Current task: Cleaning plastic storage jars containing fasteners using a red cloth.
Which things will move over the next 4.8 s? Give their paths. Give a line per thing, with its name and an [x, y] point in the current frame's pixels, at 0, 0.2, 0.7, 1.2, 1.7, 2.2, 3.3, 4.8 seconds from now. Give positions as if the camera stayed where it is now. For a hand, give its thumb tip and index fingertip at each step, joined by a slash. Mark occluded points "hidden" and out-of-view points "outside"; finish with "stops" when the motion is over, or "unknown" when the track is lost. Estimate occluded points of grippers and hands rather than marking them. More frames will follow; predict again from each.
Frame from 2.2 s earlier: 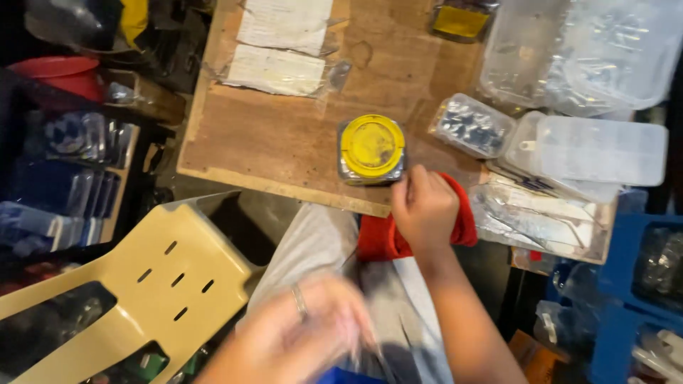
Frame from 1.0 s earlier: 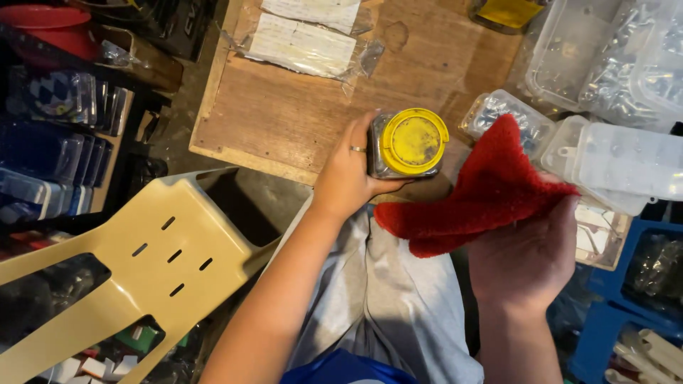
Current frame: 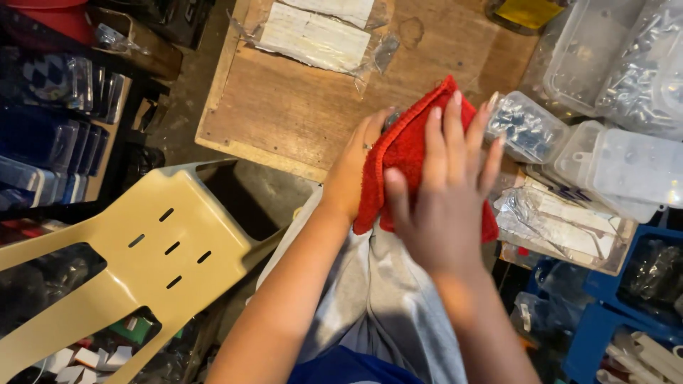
clear jar with yellow lid: [397, 128] [404, 133] [420, 146] [418, 151] [422, 149] [420, 147] [397, 145] [413, 142]
red cloth: [411, 160] [423, 155] [539, 223] [522, 218] [526, 238] [467, 216] [491, 185] [496, 179]
left hand: [393, 153]/[395, 110] [394, 153]/[392, 111] [409, 193]/[388, 112] [413, 186]/[389, 116] [414, 188]/[391, 115] [411, 185]/[387, 111] [389, 158]/[389, 111] [391, 183]/[387, 109]
right hand: [390, 165]/[437, 112] [352, 164]/[413, 107] outside/[678, 260] [522, 232]/[563, 225] [624, 238]/[597, 220] [495, 181]/[477, 190] [377, 177]/[420, 104] [394, 207]/[466, 135]

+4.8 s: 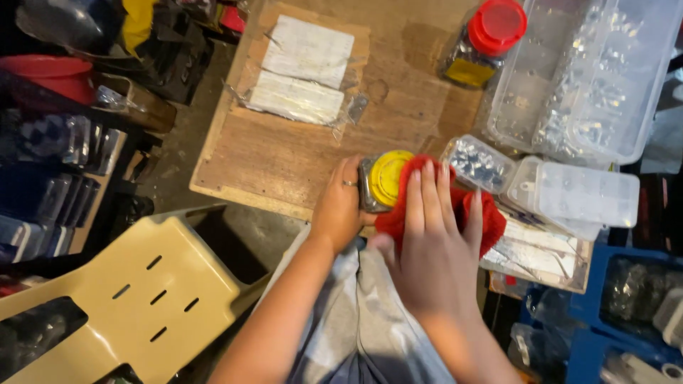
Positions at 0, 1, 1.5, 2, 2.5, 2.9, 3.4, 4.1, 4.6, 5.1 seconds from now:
red cloth: [448, 208] [453, 206] [460, 209] [447, 210] [435, 208] [432, 211] [433, 209] [429, 208] [449, 216] [446, 221]
left hand: [371, 219]/[362, 156] [376, 218]/[363, 155] [370, 196]/[365, 157] [369, 209]/[364, 159] [375, 219]/[364, 160] [373, 223]/[364, 163] [386, 213]/[363, 164] [392, 217]/[364, 159] [382, 213]/[364, 157] [390, 213]/[360, 160]
right hand: [370, 236]/[421, 174] [362, 231]/[413, 160] [361, 223]/[410, 154] [364, 214]/[417, 152] [382, 231]/[418, 172] [387, 244]/[414, 186] [371, 243]/[408, 184] [369, 213]/[414, 165] [369, 215]/[413, 158] [400, 215]/[416, 168]

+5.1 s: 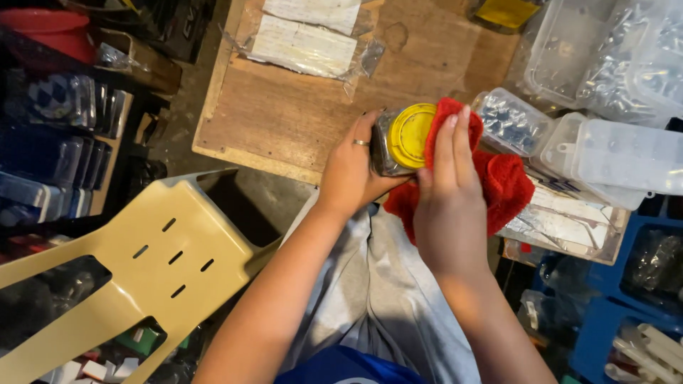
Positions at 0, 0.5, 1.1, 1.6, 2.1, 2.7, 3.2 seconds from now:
clear jar with yellow lid: [407, 140] [406, 145] [408, 147] [409, 147] [405, 148] [399, 156] [413, 146]
red cloth: [480, 183] [425, 201] [444, 191] [442, 194] [444, 196] [436, 204] [465, 172]
right hand: [424, 176]/[448, 119] [451, 125]/[451, 122] [484, 141]/[472, 134] [473, 110]/[462, 93] [439, 96]/[423, 72] [404, 131]/[379, 116] [521, 73]/[507, 77]

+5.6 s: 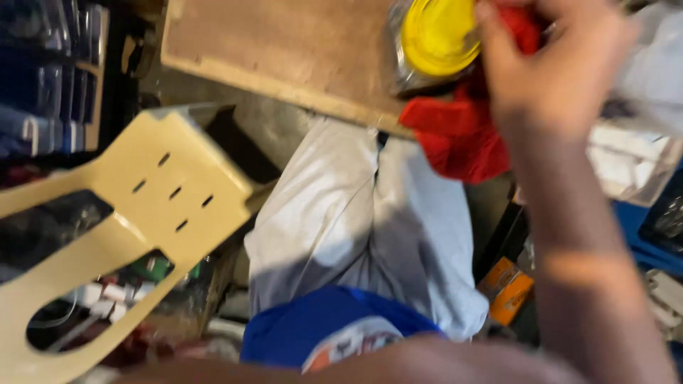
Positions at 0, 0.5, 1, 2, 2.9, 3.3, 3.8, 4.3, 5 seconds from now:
clear jar with yellow lid: [434, 41] [434, 41] [434, 41] [432, 60] [434, 50] [444, 79] stops
red cloth: [470, 123] [473, 114] [501, 113] [486, 118] [488, 120] [493, 128] [484, 141] [481, 143] [472, 146]
right hand: [497, 10]/outside [488, 14]/[508, 3] [502, 22]/[518, 4] outside [494, 2]/outside [536, 70]/[518, 57] [520, 45]/[514, 35] [528, 55]/[519, 52] [515, 37]/[509, 34]

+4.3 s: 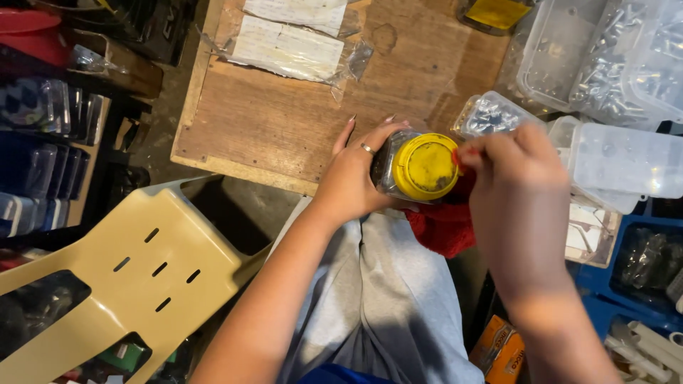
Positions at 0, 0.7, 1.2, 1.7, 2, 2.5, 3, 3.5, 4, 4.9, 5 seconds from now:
right hand: [474, 156]/[467, 154] [464, 142]/[458, 140] [450, 137]/[446, 137] [443, 136]/[439, 135] [459, 142]/[450, 139] [445, 136]/[442, 132] [446, 139]/[439, 133] [434, 137]/[420, 123] [429, 150]/[410, 140] [465, 160]/[476, 160] [464, 152]/[475, 155]

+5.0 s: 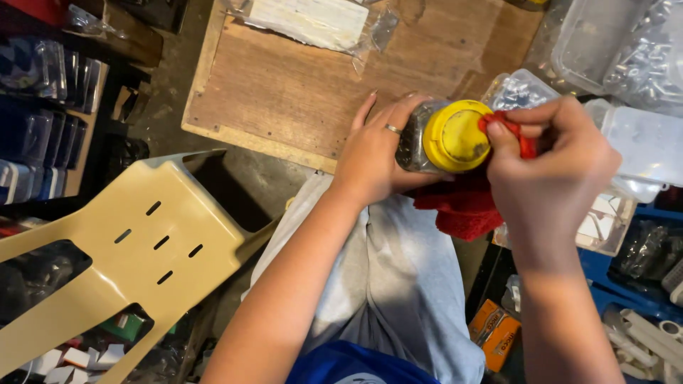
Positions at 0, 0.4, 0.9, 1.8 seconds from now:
right hand: [502, 126]/[516, 128] [471, 108]/[473, 92] [474, 187]/[480, 172] [516, 124]/[525, 124]

